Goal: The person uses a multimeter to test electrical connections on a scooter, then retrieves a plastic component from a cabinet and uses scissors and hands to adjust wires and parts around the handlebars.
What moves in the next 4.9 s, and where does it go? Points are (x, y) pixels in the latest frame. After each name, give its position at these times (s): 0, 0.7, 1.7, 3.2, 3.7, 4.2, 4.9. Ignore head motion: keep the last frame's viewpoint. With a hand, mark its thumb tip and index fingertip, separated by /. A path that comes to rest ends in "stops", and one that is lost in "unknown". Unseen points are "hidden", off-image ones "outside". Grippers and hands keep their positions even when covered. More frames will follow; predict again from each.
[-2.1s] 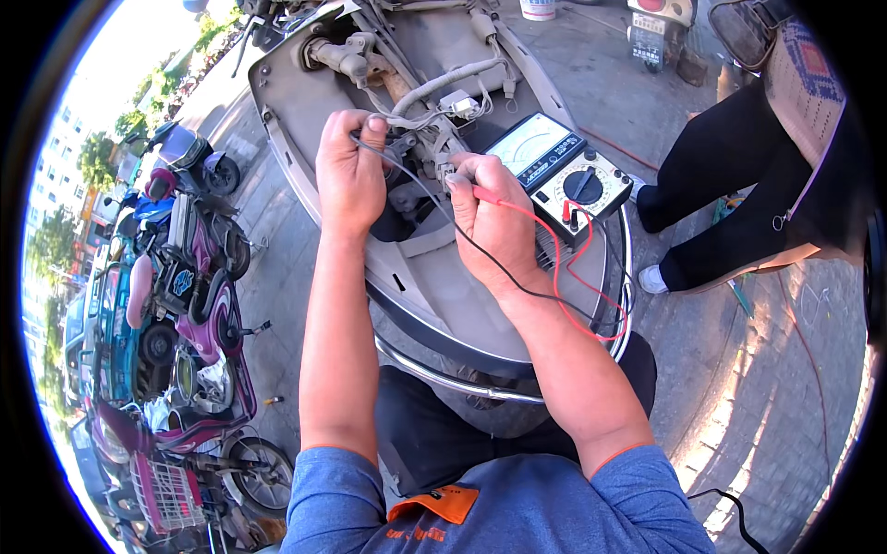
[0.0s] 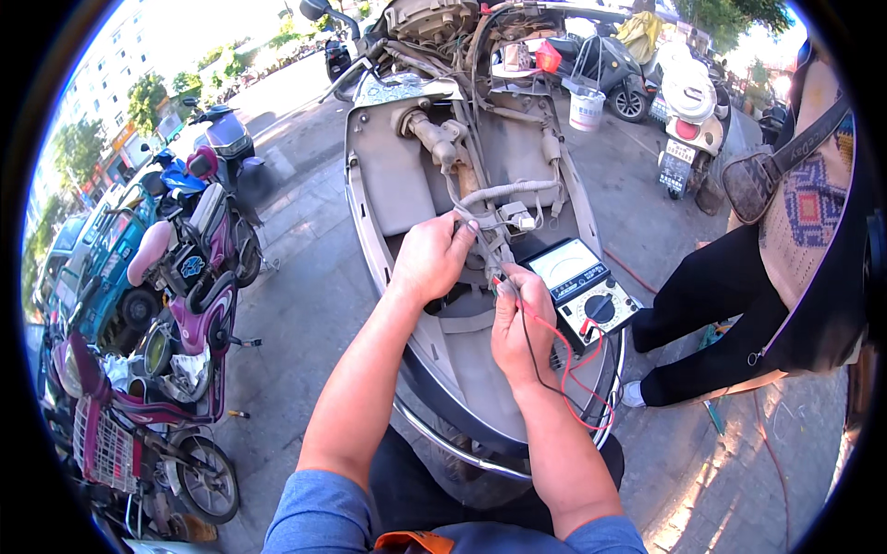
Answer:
red multimeter probe: (502, 285) (504, 288) (505, 291) (503, 288) (503, 292) (511, 305) (510, 309)
black multimeter probe: (468, 227) (476, 238) (475, 240) (475, 242) (475, 265) (498, 281) (501, 294)
left hand: (472, 226)/(466, 230) (475, 228)/(468, 232) (473, 229)/(465, 233) (479, 236)/(467, 239) (482, 256)/(470, 251) (499, 179)/(504, 159) (492, 111)/(500, 110)

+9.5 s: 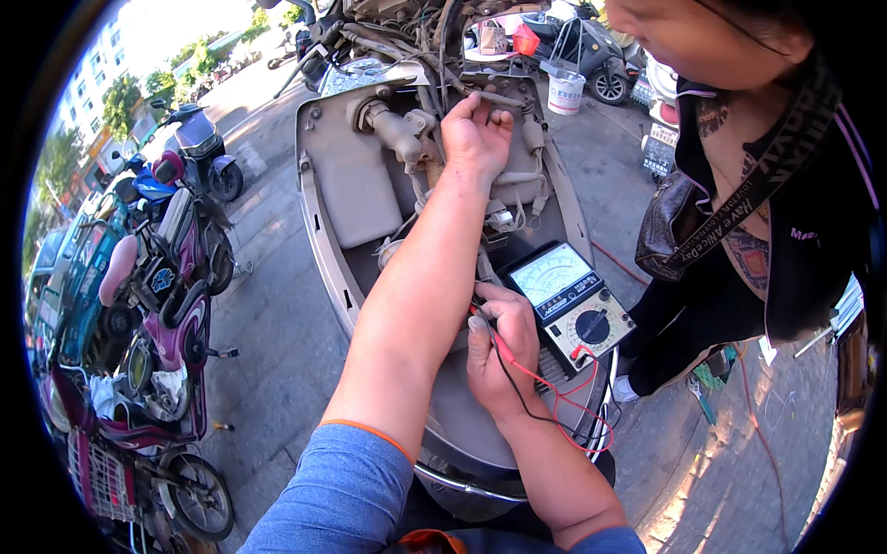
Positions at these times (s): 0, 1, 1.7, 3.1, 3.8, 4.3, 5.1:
red multimeter probe: (496, 339) (490, 333) (488, 334) hidden (505, 445) (503, 469) (510, 473)
black multimeter probe: (482, 317) (467, 289) (471, 298) hidden (473, 389) stops
left hand: (472, 94)/(482, 91) (490, 184)/(480, 192) (404, 138)/(435, 149) (611, 436)/(614, 404) (532, 548)/(549, 523) (416, 368)/(410, 370) (326, 431)/(358, 430)
right hand: (464, 319)/(487, 307) (465, 317)/(485, 307) (458, 318)/(481, 305) (516, 438)/(524, 436) (524, 480)/(539, 482) (522, 510)/(518, 502) (537, 480)/(544, 479)

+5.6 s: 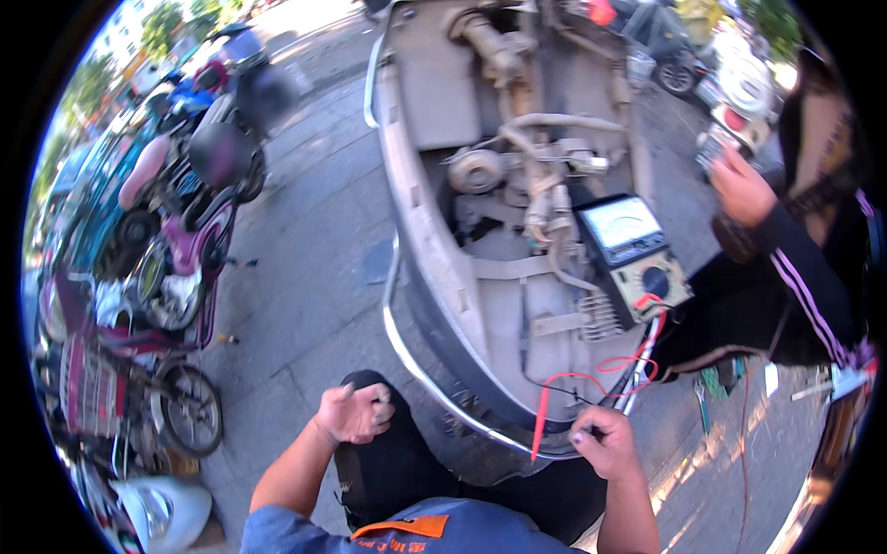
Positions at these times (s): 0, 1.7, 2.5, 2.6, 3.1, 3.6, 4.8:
left hand: (346, 384)/(385, 398) (686, 68)/(685, 106) (696, 451)/(694, 456) (693, 465)/(692, 465) (786, 457)/(785, 457) (809, 487)/(808, 485) unknown

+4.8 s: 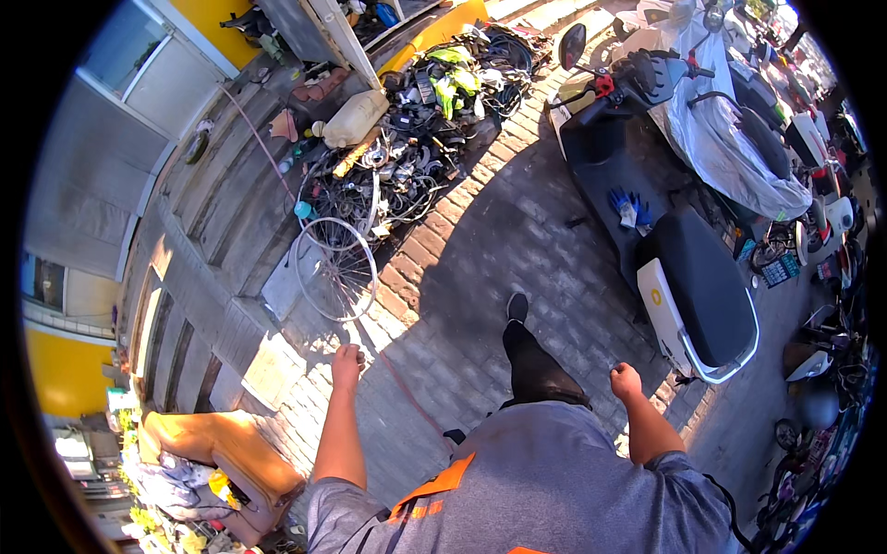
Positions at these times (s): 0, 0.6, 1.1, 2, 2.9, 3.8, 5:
left hand: (357, 352)/(364, 358) (392, 287)/(391, 295) (395, 23)/(398, 26) outside outside outside outside
right hand: (612, 369)/(615, 370) (473, 146)/(478, 150) (490, 75)/(493, 80) outside outside outside outside

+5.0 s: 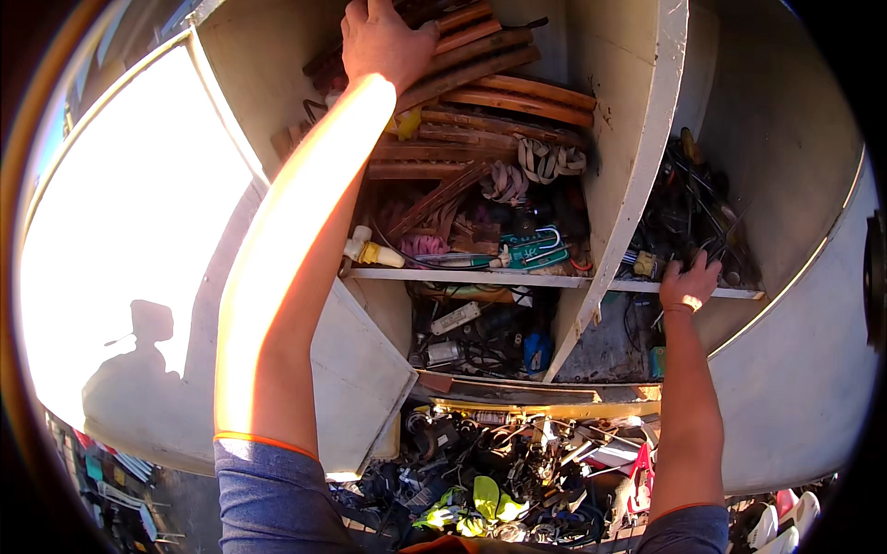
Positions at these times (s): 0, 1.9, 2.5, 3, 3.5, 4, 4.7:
dark brown folding stool: (374, 39) outside outside outside outside outside hidden
thin metal hand tool: hidden hidden hidden hidden (246, 527) hidden outside
left hand: (442, 27)/outside outside outside outside outside outside unknown
right hand: (678, 266)/(698, 254) (521, 517)/(524, 504) (404, 522)/(407, 516) (331, 515)/(334, 510) (241, 524)/(242, 521) unknown

